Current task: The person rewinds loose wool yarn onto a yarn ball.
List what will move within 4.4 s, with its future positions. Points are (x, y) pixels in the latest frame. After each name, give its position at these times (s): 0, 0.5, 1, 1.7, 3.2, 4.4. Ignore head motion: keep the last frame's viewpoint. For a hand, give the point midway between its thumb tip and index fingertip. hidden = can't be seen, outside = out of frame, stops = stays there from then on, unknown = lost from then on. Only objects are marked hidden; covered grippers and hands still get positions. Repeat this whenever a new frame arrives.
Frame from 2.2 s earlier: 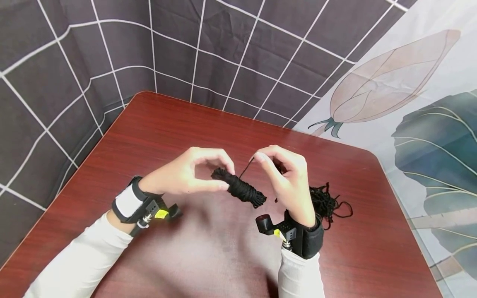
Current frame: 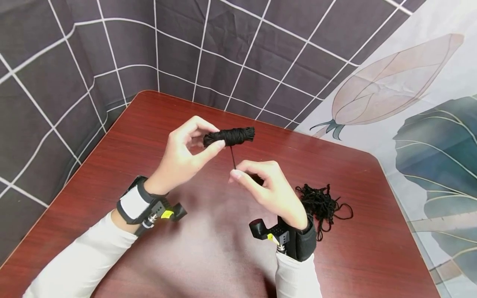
black yarn skein: (230, 137) (242, 168) (247, 189) (235, 149) (240, 173) (234, 152)
left hand: (222, 139) (237, 169) (236, 182) (231, 150) (240, 174) (232, 152)
right hand: (234, 179) (260, 171) (253, 163) (237, 177) (249, 174) (238, 181)

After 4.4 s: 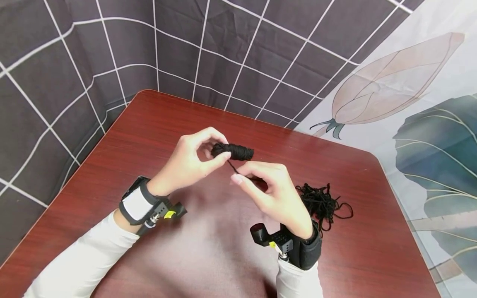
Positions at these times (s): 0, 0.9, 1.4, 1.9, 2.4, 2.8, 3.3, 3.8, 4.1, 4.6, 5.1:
black yarn skein: (233, 151) (239, 153) (234, 153) (247, 196) (241, 179) (236, 166) (245, 181) (231, 141) (238, 161) (244, 182) (227, 131)
left hand: (231, 151) (228, 151) (231, 152) (238, 187) unknown
right hand: (237, 181) (231, 168) (248, 176) (249, 164) (230, 172) (247, 172) (245, 166) (234, 176) (256, 168) (247, 161) (226, 173)

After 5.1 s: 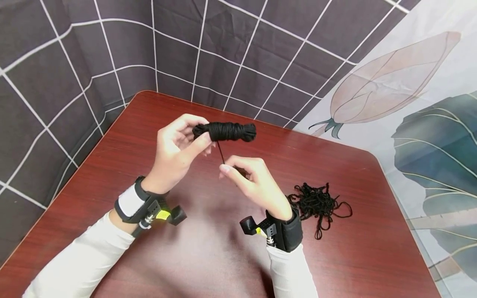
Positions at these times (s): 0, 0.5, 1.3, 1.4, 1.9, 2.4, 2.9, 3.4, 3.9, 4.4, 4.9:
black yarn skein: (225, 132) (232, 155) (235, 149) (230, 137) (235, 159) (240, 180) (230, 141) (242, 184) (239, 153) (232, 155) (240, 179)
left hand: (213, 133) (230, 156) (222, 146) (220, 139) (231, 159) (229, 169) (224, 142) (237, 177) (225, 150) (228, 153) (229, 169)
right hand: (224, 173) (250, 172) (229, 169) (224, 175) (257, 165) (239, 161) (225, 178) (254, 163) (232, 165) (245, 172) (253, 162)

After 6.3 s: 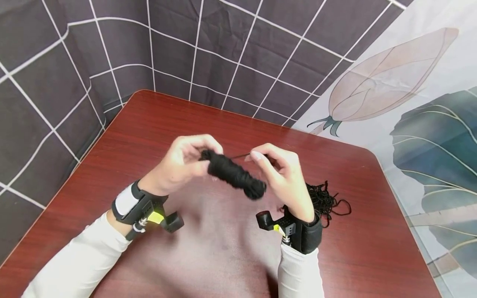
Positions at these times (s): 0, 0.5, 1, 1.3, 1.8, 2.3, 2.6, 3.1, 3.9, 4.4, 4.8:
black yarn skein: (233, 174) (220, 133) (237, 176) (232, 162) (222, 132) (236, 159) (241, 175) (214, 121) (237, 178) (221, 128) (232, 152)
left hand: (222, 162) (213, 133) (226, 166) (221, 156) (211, 132) (227, 157) (227, 168) (205, 127) (223, 172) (210, 131) (222, 151)
right hand: (254, 158) (236, 173) (268, 155) (252, 156) (236, 170) (272, 160) (254, 154) (235, 166) (252, 158) (232, 165) (256, 155)

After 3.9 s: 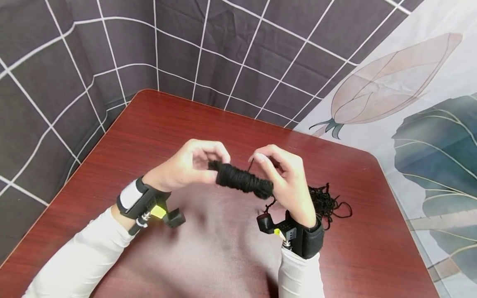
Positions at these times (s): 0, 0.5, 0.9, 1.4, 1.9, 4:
black yarn skein: (241, 180) (226, 129) (236, 153) (239, 173) (227, 135) (240, 171)
left hand: (227, 173) (214, 131) (226, 152) (227, 168) (219, 137) (228, 169)
right hand: (256, 159) (237, 166) (261, 157) (256, 157) (239, 166) (257, 158)

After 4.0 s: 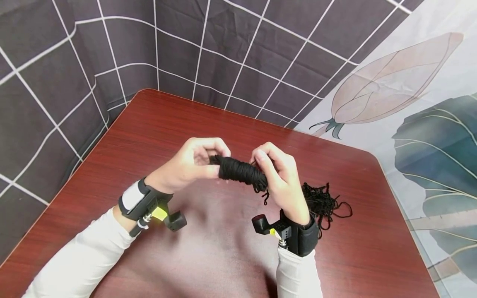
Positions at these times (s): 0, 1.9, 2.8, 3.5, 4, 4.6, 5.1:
black yarn skein: (240, 171) hidden (240, 167) (221, 132) (243, 195) (227, 134) (239, 195)
right hand: (257, 158) (237, 166) (242, 159) (245, 172) (255, 157) (225, 173) (249, 168)

